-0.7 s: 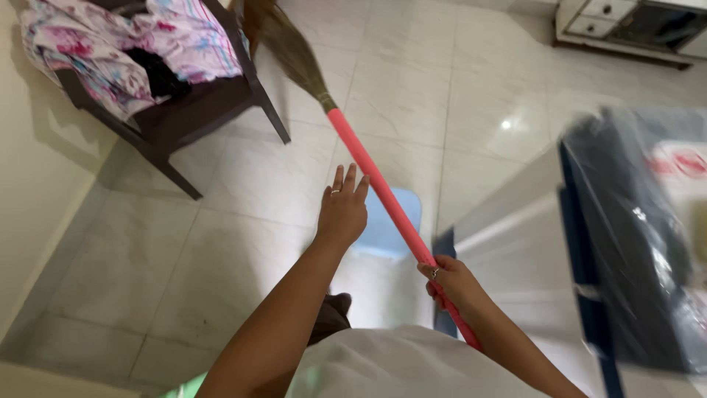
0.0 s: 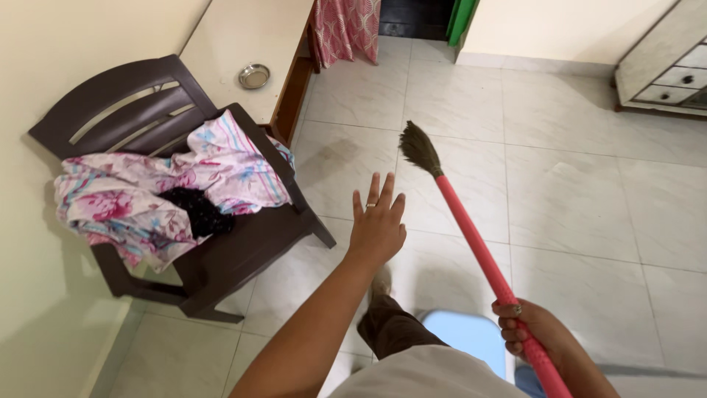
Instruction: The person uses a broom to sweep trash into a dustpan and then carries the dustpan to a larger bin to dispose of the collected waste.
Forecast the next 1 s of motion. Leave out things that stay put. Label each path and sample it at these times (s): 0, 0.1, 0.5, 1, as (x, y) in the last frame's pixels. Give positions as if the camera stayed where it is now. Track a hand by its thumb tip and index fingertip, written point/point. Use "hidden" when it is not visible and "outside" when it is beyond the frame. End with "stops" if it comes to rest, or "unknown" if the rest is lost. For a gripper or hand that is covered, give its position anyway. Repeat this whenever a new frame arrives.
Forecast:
pink-handled grass broom: (466, 230) (462, 200) (458, 66) outside
left hand: (400, 227)/(400, 198) (397, 190)/(396, 164) (386, 80)/(382, 63) outside
right hand: (499, 307)/(498, 306) (492, 269)/(491, 270) (477, 118)/(475, 122) (470, 0)/(466, 8)

